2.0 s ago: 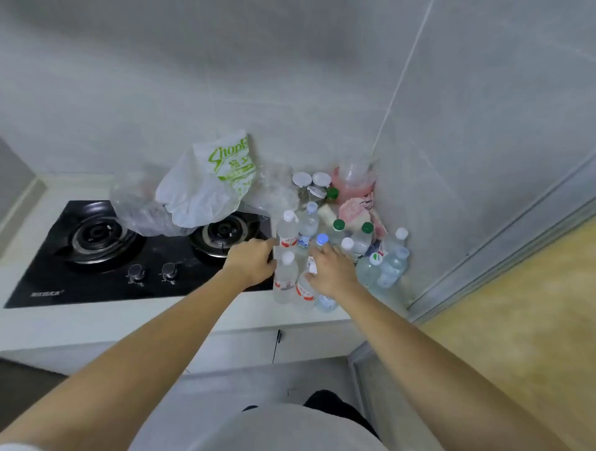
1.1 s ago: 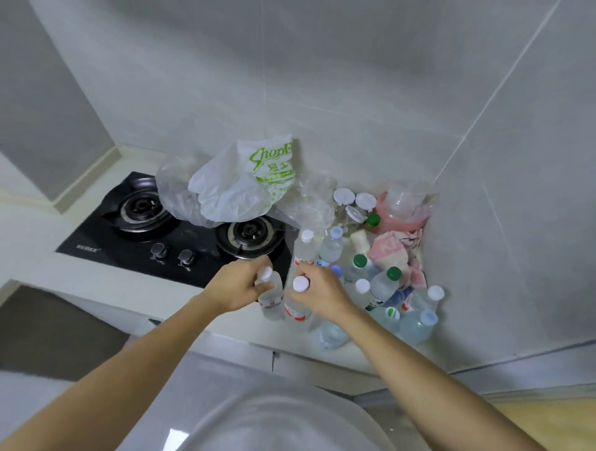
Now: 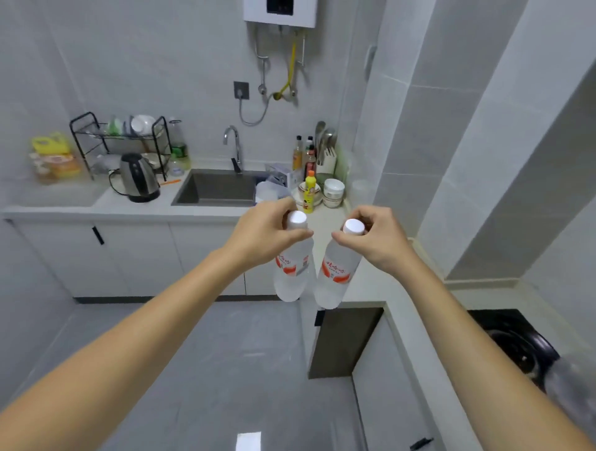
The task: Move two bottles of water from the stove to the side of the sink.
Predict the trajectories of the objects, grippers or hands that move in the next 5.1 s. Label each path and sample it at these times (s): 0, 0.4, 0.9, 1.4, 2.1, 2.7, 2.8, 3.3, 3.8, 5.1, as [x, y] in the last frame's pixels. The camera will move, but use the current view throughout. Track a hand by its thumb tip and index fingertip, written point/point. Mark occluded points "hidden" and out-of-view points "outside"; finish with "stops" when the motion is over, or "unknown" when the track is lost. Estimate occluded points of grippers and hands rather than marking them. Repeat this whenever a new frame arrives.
white-capped water bottle with red label: [292, 259] [200, 211] [96, 175] [12, 150] [25, 132] [58, 161] [63, 164] [70, 164] [73, 165] [80, 168]
white-capped water bottle with red label: [339, 267] [236, 205] [133, 160] [50, 139] [49, 126] [68, 152] [70, 152] [76, 155] [80, 156] [83, 157]
left hand: [315, 230]/[293, 226] [207, 177]/[192, 178] [95, 142]/[76, 147] [14, 124]/outside [26, 115]/[12, 114] [58, 151]/[50, 147] [61, 153]/[55, 150] [68, 151]/[62, 148] [66, 152]/[68, 149] [73, 158]/[70, 148]
right hand: [333, 236]/[346, 234] [223, 181]/[232, 179] [111, 140]/[121, 138] [34, 120]/[46, 120] [42, 118]/[48, 114] [67, 148]/[76, 147] [69, 151]/[76, 147] [76, 151]/[85, 150] [81, 153]/[89, 152] [85, 161]/[90, 153]

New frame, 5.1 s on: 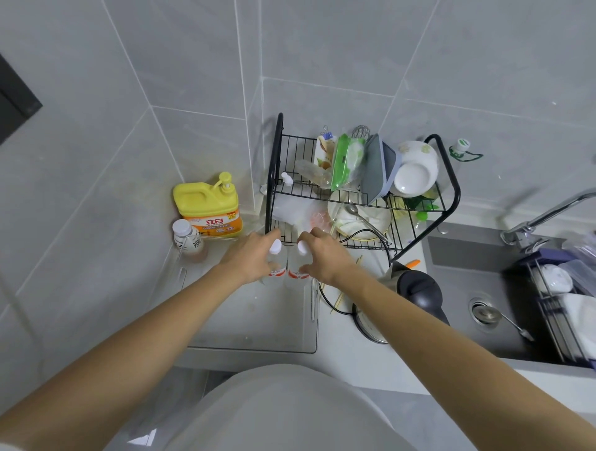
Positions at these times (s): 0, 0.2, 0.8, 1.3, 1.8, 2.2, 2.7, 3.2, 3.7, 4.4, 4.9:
white-capped water bottle with red label: [276, 265] [274, 265] [281, 264] [279, 263] [290, 275] stops
left hand: [278, 264]/[273, 244] [271, 276]/[272, 245] [278, 269]/[277, 243] [285, 273]/[280, 240] [324, 241]/[314, 208] [473, 265]/[487, 216] outside unknown
right hand: [302, 272]/[303, 243] [303, 278]/[306, 245] [306, 272]/[313, 246] [304, 273]/[308, 236] [332, 258]/[342, 230] [505, 296]/[540, 267] outside unknown

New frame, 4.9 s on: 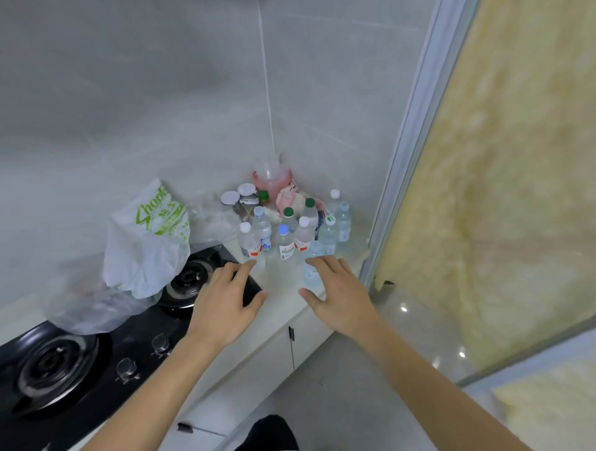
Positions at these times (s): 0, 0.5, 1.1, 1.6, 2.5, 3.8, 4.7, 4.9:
white-capped water bottle with red label: [250, 245] [250, 245] [251, 241] [251, 241] [229, 215] hidden hidden hidden
white-capped water bottle with red label: [304, 238] [304, 238] [300, 237] [301, 235] [281, 170] hidden hidden hidden
left hand: [264, 291]/[252, 260] [258, 235]/[242, 216] [261, 242]/[249, 229] [261, 240]/[252, 231] [249, 199]/[224, 188] unknown
right hand: [302, 289]/[307, 261] [300, 223]/[304, 206] [298, 240]/[293, 225] [299, 236]/[296, 222] [277, 164]/[268, 137] unknown

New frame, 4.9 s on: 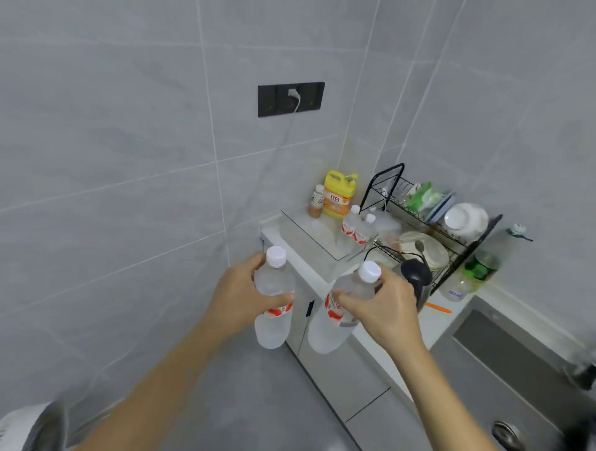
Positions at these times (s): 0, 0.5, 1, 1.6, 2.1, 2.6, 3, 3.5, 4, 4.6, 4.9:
white-capped water bottle with red label: [274, 300] [295, 196] [317, 173] [320, 194] [320, 195] [321, 195] [320, 196] [322, 195] [326, 195] stops
white-capped water bottle with red label: [342, 309] [334, 206] [342, 184] [335, 203] [336, 208] stops
left hand: [296, 299]/[279, 266] [308, 196]/[298, 183] [325, 182]/[322, 170] [326, 203]/[325, 193] [328, 202]/[326, 195] [330, 195]/[326, 194] [329, 196]/[326, 193] [330, 195]/[329, 192] [334, 196]/[332, 194] [330, 198]/[334, 194] [329, 198]/[334, 194]
right hand: [338, 295]/[357, 287] [330, 198]/[343, 192] [338, 179]/[349, 178] [330, 197]/[345, 199] [332, 201]/[345, 200] [337, 198]/[347, 200] [342, 204]/[344, 200] stops

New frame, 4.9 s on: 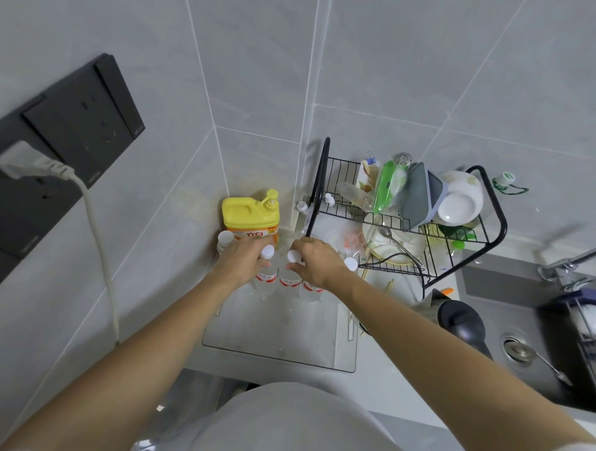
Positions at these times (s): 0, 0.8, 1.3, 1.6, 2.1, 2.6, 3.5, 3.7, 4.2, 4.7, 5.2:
left hand: [265, 263]/[267, 254] [390, 249]/[386, 216] outside outside unknown
right hand: [287, 266]/[296, 256] [398, 261]/[417, 238] outside unknown

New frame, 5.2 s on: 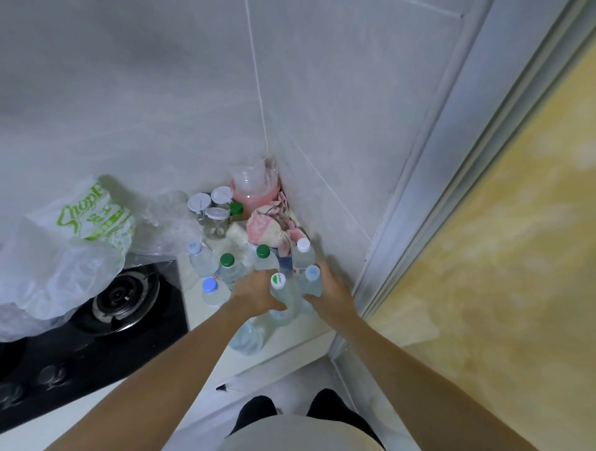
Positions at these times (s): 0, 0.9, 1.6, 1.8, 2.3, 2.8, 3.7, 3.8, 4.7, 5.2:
blue-label water bottle with white and green cap: [280, 298] outside hidden hidden hidden hidden hidden hidden hidden hidden
blue-label water bottle with light blue cap: [310, 287] [43, 349] hidden hidden hidden hidden hidden hidden hidden hidden
left hand: [286, 308]/[279, 289] outside unknown
right hand: [300, 294]/[308, 275] outside unknown

